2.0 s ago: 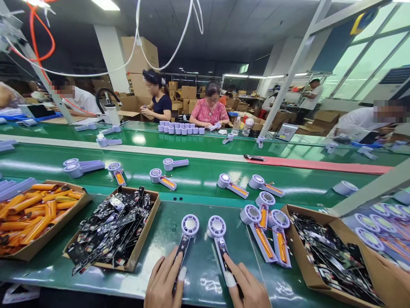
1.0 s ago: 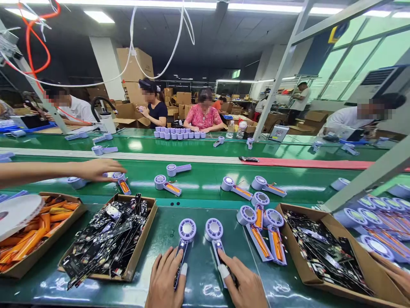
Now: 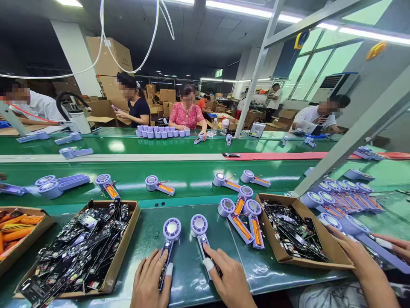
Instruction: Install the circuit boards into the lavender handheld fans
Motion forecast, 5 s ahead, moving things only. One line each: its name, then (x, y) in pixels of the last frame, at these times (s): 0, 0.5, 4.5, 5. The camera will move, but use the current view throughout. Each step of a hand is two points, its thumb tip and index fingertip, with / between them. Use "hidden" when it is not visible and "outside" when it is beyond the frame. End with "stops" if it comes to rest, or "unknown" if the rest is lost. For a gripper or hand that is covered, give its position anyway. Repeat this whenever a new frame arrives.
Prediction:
lavender handheld fan with circuit board: (168, 243) hidden (205, 174) (205, 174)
lavender handheld fan with circuit board: (202, 240) (204, 245) (212, 171) (212, 171)
lavender handheld fan with orange battery: (108, 186) (108, 186) (178, 236) (179, 243)
lavender handheld fan with orange battery: (159, 186) (159, 186) (194, 234) (194, 235)
lavender handheld fan with orange battery: (234, 218) (234, 218) (228, 224) (227, 231)
lavender handheld fan with orange battery: (243, 199) (243, 199) (242, 221) (242, 226)
right hand: (210, 261)/(200, 245) (213, 262)/(204, 242) (225, 216)/(224, 201) unknown

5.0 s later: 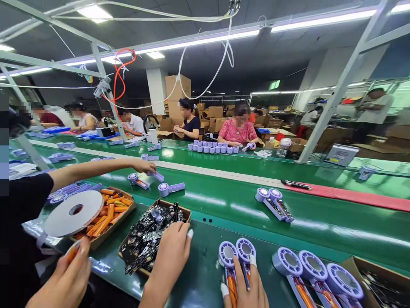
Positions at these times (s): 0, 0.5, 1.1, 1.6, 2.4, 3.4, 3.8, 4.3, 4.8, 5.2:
lavender handheld fan with orange battery: (235, 268) (236, 276) (236, 277) (237, 279) (235, 274) (236, 293) (233, 294) stops
narrow black circuit board: hidden hidden hidden (173, 196) (212, 279) (214, 293) (210, 289) (211, 291) (216, 291) (217, 292)
left hand: (181, 235)/(190, 228) (179, 210)/(175, 204) (182, 208)/(179, 202) (180, 197)/(177, 192) (198, 299)/(210, 288) (228, 283)/(229, 299) (224, 280)/(220, 298) (220, 294)/(219, 293) (217, 292)/(222, 301) (212, 302)/(220, 295)

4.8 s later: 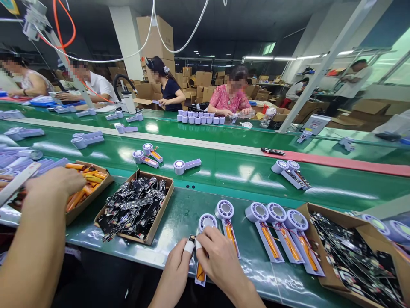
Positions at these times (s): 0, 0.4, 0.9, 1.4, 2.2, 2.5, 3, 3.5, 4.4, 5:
narrow black circuit board: (192, 242) (193, 243) (191, 241) (192, 241) (189, 242) (191, 243) (189, 244) (189, 247) (186, 249) (191, 242)
left hand: (192, 243)/(196, 248) (187, 251)/(196, 244) (188, 247)/(192, 258) (191, 247)/(196, 250) (192, 248)/(197, 245) (191, 247)/(197, 247) (197, 246)/(201, 246) (197, 247)/(193, 234) (192, 250)/(200, 242) (181, 257)/(199, 242)
right hand: (203, 243)/(201, 250) (204, 242)/(202, 251) (206, 242)/(195, 242) (223, 240)/(212, 233) (207, 242)/(199, 237) (203, 241)/(198, 241) (205, 248)/(194, 247) (206, 243)/(198, 245) (204, 242)/(195, 244) (213, 248)/(204, 244)

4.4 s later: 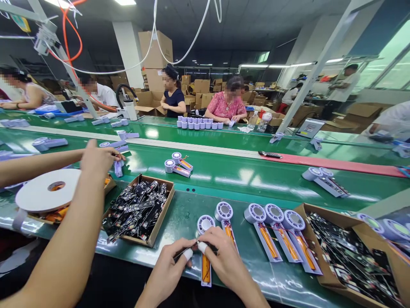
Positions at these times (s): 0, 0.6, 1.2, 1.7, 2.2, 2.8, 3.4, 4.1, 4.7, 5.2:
lavender handheld fan with orange battery: (206, 245) (206, 245) (206, 245) (206, 245) (206, 245) (206, 245) (206, 245) (205, 244) (195, 236) (195, 235)
narrow black circuit board: (188, 250) (192, 244) (193, 245) (190, 247) (195, 243) (196, 245) (195, 246) (201, 249) (215, 234) (203, 260)
left hand: (193, 250)/(201, 243) (183, 259)/(200, 243) (182, 259)/(195, 239) (187, 254)/(195, 247) (192, 255)/(199, 245) (192, 257)/(200, 244) (193, 247)/(201, 241) (208, 250)/(207, 245) (196, 236)/(196, 229) (199, 234)/(200, 232)
right hand: (204, 242)/(196, 245) (213, 247)/(205, 245) (204, 244)/(200, 242) (204, 242)/(197, 245) (205, 244)/(197, 244) (205, 244)/(197, 241) (208, 237)/(200, 234) (203, 244)/(202, 249) (212, 238)/(212, 229) (216, 247)/(214, 242)

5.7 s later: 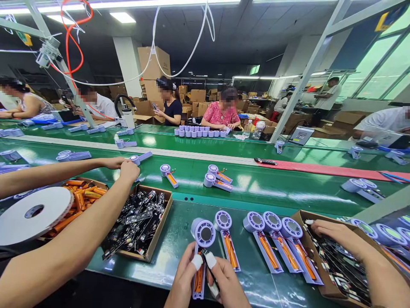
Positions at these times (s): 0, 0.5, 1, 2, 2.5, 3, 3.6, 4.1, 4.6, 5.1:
lavender handheld fan with orange battery: (201, 252) (200, 250) (201, 249) (196, 245) (201, 239) (207, 232) stops
lavender handheld fan with orange battery: (227, 237) (227, 237) (227, 237) (227, 237) (227, 237) (227, 237) (228, 244) (228, 245) (228, 244) (227, 259)
narrow black circuit board: (209, 269) (215, 268) (216, 267) (199, 265) (201, 249) (211, 243) stops
narrow black circuit board: hidden hidden hidden hidden hidden (138, 202) (212, 261) (215, 257) (215, 252) (218, 260)
left hand: (201, 253)/(204, 242) (199, 254)/(195, 243) (199, 249)/(197, 240) (200, 247)/(200, 241) (145, 222)/(154, 214) (142, 205)/(149, 205) (213, 267)/(213, 261) (217, 262)/(215, 249) (213, 260)/(221, 257) (218, 262)/(226, 266)
right hand: (312, 213)/(317, 229) (206, 269)/(206, 252) (212, 273)/(209, 248) (208, 279)/(205, 242) (205, 258)/(209, 236) (233, 259)/(230, 242) (238, 267)/(230, 250) (239, 244)/(235, 246) (235, 250)/(226, 241) (238, 255)/(233, 260)

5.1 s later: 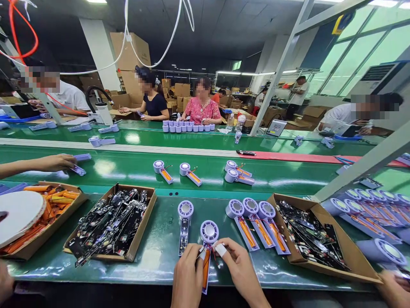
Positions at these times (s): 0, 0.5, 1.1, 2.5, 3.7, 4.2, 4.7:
narrow black circuit board: (201, 252) (188, 261) (187, 260) (197, 261) (193, 260) (195, 258) (197, 258)
left hand: (200, 253)/(208, 255) (203, 254)/(204, 263) (195, 260)/(196, 265) (190, 271)/(198, 280) (192, 265)/(194, 253) (195, 267)/(203, 265) (201, 264)/(208, 266)
right hand: (219, 244)/(214, 250) (211, 267)/(195, 256) (210, 262)/(202, 264) (213, 260)/(207, 267) (225, 263)/(215, 248) (229, 265)/(208, 258) (216, 259)/(206, 260)

